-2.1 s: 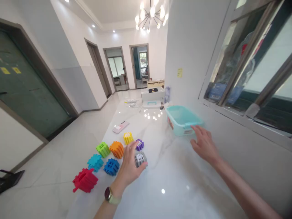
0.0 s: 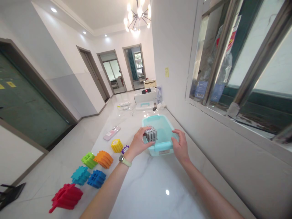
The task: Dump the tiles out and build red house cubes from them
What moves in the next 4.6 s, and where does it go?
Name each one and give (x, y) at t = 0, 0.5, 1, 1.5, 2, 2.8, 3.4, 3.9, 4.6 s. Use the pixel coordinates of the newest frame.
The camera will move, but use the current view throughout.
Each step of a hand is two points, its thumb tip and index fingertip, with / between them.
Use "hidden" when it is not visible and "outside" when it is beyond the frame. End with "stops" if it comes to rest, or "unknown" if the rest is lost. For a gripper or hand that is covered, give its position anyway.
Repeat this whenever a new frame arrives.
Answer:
stack of gray tiles: (151, 134) (150, 134) (149, 133) (113, 149) (114, 155) (144, 125) (144, 126) (144, 125) (149, 125)
stack of purple tiles: (125, 149) (125, 149) (125, 149) (125, 149) (140, 139) (163, 123) (163, 120) (163, 119) (161, 119)
left hand: (154, 143)/(151, 129) (154, 143)/(151, 129) (152, 140)/(148, 127) (119, 153)/(113, 144) (117, 158)/(111, 148) (149, 128)/(143, 122) (147, 128)/(144, 122) (149, 127)/(145, 122) (153, 128)/(150, 121)
right hand: (174, 138)/(173, 132) (173, 138)/(172, 133) (172, 138)/(171, 133) (151, 167)/(145, 163) (124, 159)/(120, 156) (162, 125)/(157, 122) (161, 122)/(157, 120) (157, 120)/(156, 120) (156, 118)/(154, 118)

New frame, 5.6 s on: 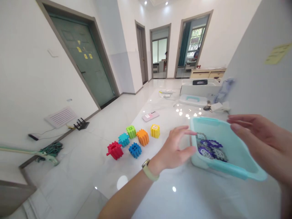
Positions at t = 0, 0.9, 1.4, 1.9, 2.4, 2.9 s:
stack of dark blue tiles: (135, 150) (136, 148) (168, 135) (209, 133) (204, 142) (204, 142)
stack of orange tiles: (142, 137) (143, 137) (205, 125) (257, 141) (247, 147) (224, 152)
left hand: (195, 150)/(198, 136) (137, 157)/(140, 146) (173, 141)/(169, 128) (215, 136)/(212, 126) (213, 147)/(212, 130) (160, 137)/(162, 128)

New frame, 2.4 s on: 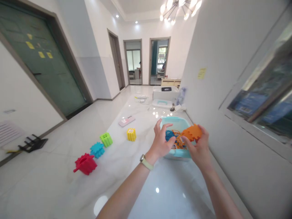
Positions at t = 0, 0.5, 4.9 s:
stack of orange tiles: (192, 133) (182, 141) (182, 141)
stack of yellow tiles: (131, 134) (133, 132) (177, 135)
left hand: (172, 137)/(171, 125) (136, 139)/(137, 131) (114, 145)/(120, 139)
right hand: (183, 136)/(198, 124) (198, 139)/(209, 130) (188, 146)/(189, 137)

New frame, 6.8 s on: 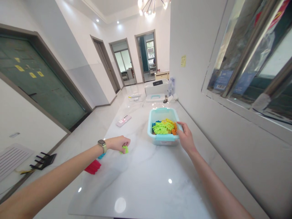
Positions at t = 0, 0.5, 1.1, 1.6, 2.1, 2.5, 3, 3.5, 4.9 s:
light blue plastic bin: (164, 126) (164, 126) (164, 126) (164, 126) (164, 126) (164, 126) (164, 126) (164, 126) (154, 139)
stack of lime green tiles: (161, 128) (161, 128) (161, 128) (161, 128) (161, 128) (161, 128) (161, 128) (161, 128) (143, 146)
stack of turquoise tiles: (101, 156) (101, 156) (104, 151) (116, 145) (159, 118) (158, 120) (158, 120) (158, 120) (148, 131)
stack of red tiles: (93, 167) (93, 167) (93, 167) (93, 167) (93, 167) (93, 167) (90, 165) (98, 159) (156, 138)
left hand: (126, 152)/(126, 146) (123, 134)/(125, 128) (104, 159)/(109, 149) (118, 150)/(120, 143) (165, 113)/(162, 108) (120, 127)/(121, 123) (97, 172)/(89, 159) (105, 165)/(97, 153) (140, 144)/(138, 133)
right hand: (178, 131)/(177, 123) (166, 136)/(163, 134) (168, 132)/(168, 129) (168, 132)/(169, 129) (171, 132)/(171, 127) (173, 131)/(173, 127) (172, 132)/(172, 126) (172, 132)/(173, 127) (170, 134)/(168, 128)

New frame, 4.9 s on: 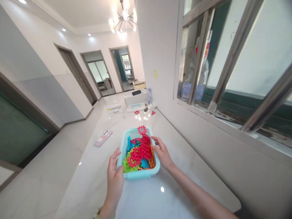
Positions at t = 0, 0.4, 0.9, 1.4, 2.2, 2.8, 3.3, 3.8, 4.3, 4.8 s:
light blue plastic bin: (139, 154) (125, 154) (123, 152) (120, 149) (129, 159) (133, 157) (152, 129) (142, 147) (135, 146) (133, 149)
stack of lime green tiles: (128, 164) (117, 164) (114, 162) (111, 161) (123, 165) (130, 159) (147, 139) (140, 140) (132, 144) (130, 150)
stack of turquoise tiles: (131, 145) (123, 141) (122, 141) (121, 141) hidden hidden hidden hidden hidden hidden
stack of red tiles: (141, 152) (127, 149) (125, 150) (123, 150) (131, 154) (137, 142) (157, 126) (152, 136) (140, 137) (137, 140)
red triangle tile: (153, 113) (153, 113) (137, 112) (147, 129) hidden hidden hidden hidden hidden hidden
red square tile: (137, 112) (137, 112) (135, 113) (144, 128) hidden hidden hidden hidden hidden hidden
left hand: (124, 163)/(121, 150) (107, 157)/(104, 152) unknown
right hand: (153, 145)/(151, 138) (153, 119)/(153, 116) (137, 113)/(136, 112) (146, 131)/(145, 133) (140, 149)/(137, 140) (145, 151)/(145, 140) (163, 127)/(161, 116) (156, 143)/(155, 135) (151, 142)/(150, 133) (147, 145)/(146, 135)

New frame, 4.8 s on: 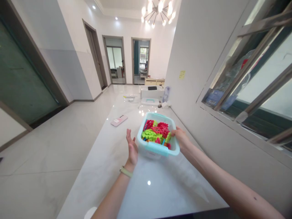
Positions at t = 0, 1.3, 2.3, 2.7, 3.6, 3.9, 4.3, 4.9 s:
light blue plastic bin: (158, 134) hidden (167, 136) (161, 131) (176, 119) (182, 119) stops
left hand: (131, 143)/(130, 130) (152, 147)/(146, 136) (150, 150)/(145, 137) (149, 148)/(145, 137) (142, 145)/(134, 135) (142, 145)/(136, 136) (156, 139)/(157, 133) (135, 124)/(136, 120)

